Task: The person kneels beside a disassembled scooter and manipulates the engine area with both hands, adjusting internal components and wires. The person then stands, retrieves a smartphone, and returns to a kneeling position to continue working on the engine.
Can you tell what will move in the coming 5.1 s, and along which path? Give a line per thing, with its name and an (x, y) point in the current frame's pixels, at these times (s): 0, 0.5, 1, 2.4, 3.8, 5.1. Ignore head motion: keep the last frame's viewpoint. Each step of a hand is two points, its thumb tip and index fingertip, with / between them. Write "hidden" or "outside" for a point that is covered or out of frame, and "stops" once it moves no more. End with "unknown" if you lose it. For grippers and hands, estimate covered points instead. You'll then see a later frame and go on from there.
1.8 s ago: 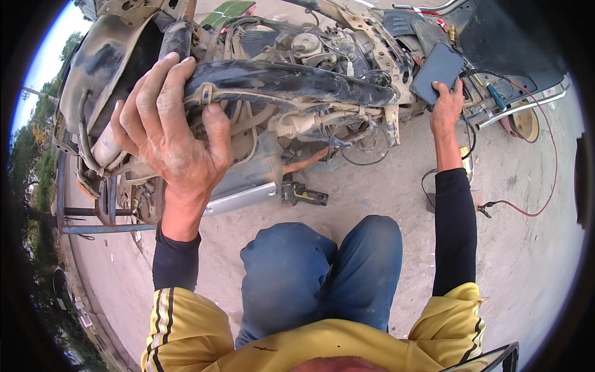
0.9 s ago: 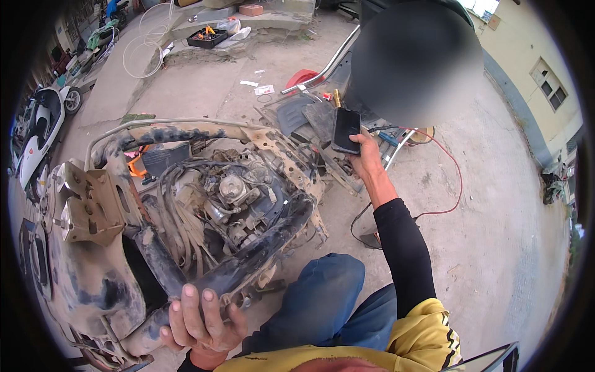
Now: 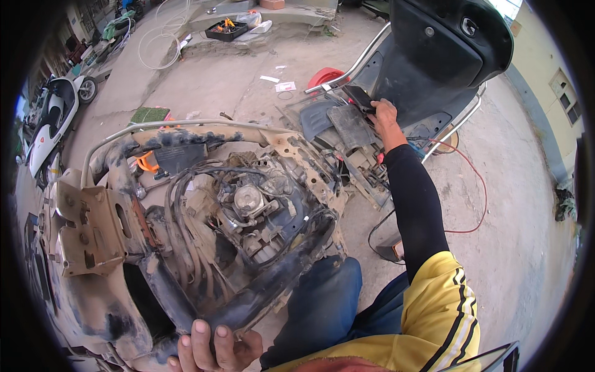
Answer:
left hand: (233, 331)/(220, 325) (236, 327)/(226, 316) (232, 323)/(215, 314) (238, 324)/(235, 315) (297, 332)/(299, 328) (248, 222)/(226, 212)
right hand: (371, 100)/(376, 95) (405, 119)/(404, 104) (316, 164)/(317, 148) (317, 153)/(323, 147) stops

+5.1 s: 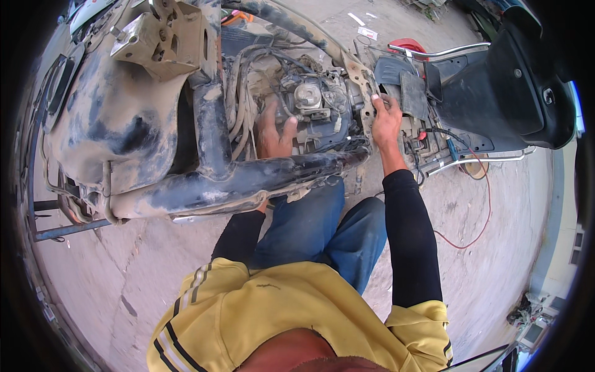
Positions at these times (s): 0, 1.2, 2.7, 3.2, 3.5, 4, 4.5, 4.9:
left hand: (292, 119)/(273, 102) (298, 116)/(282, 96) (285, 107)/(275, 101) (279, 107)/(272, 99) (281, 107)/(269, 103) (292, 111)/(280, 103) (306, 163)/(298, 142) (308, 180)/(311, 168)

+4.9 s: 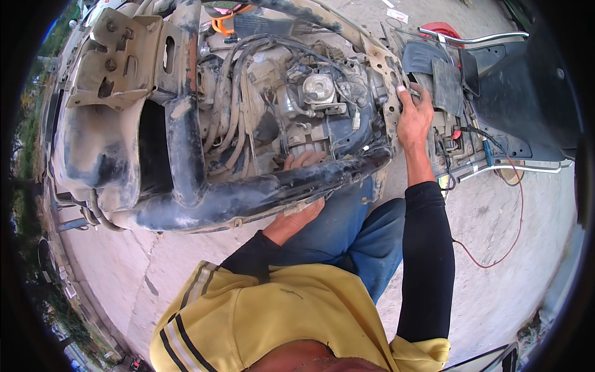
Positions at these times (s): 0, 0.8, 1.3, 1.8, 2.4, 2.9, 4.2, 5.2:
left hand: (324, 180)/(327, 166) (321, 183)/(322, 170) (323, 181)/(326, 156) (336, 183)/(337, 160) (339, 173)/(340, 146) (333, 178)/(337, 159) (168, 219)/(148, 209) (193, 193)/(168, 203)

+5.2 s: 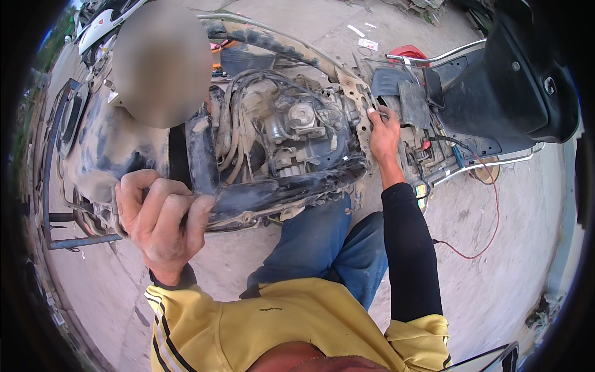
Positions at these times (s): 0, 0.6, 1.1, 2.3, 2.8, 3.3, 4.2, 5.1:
left hand: (206, 197)/(186, 203) (201, 187)/(186, 201) (199, 185)/(187, 197) (200, 184)/(185, 201) (200, 187)/(186, 200) (204, 190)/(187, 204) (214, 195)/(190, 206) (214, 200)/(190, 207)

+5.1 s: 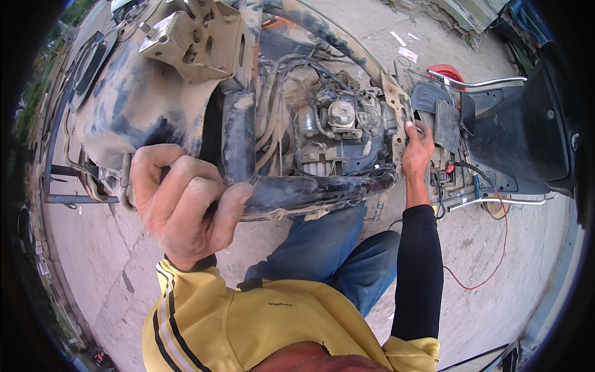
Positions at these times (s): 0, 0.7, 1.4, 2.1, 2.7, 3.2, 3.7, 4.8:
left hand: (242, 188)/(215, 192) (243, 190)/(218, 192) (241, 190)/(217, 192) (236, 186)/(214, 192) (234, 183)/(213, 191) (237, 181)/(214, 190) (236, 178)/(213, 189) (223, 165)/(206, 187)

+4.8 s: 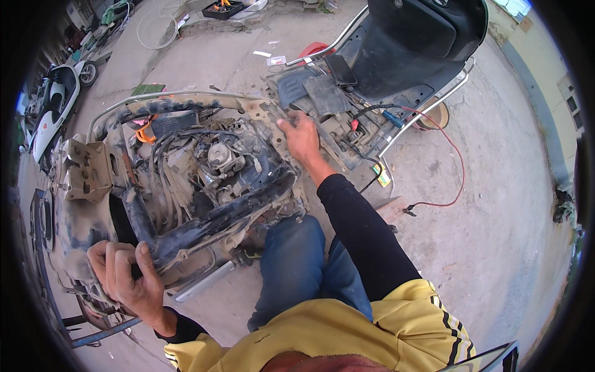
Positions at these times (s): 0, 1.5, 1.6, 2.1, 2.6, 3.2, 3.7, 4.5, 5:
left hand: (138, 241)/(136, 260) (154, 240)/(141, 260) (154, 240)/(141, 260) (153, 239)/(140, 259) (142, 241)/(137, 261) (136, 241)/(135, 259) (132, 240)/(133, 260) (130, 238)/(130, 257) (123, 233)/(118, 245)

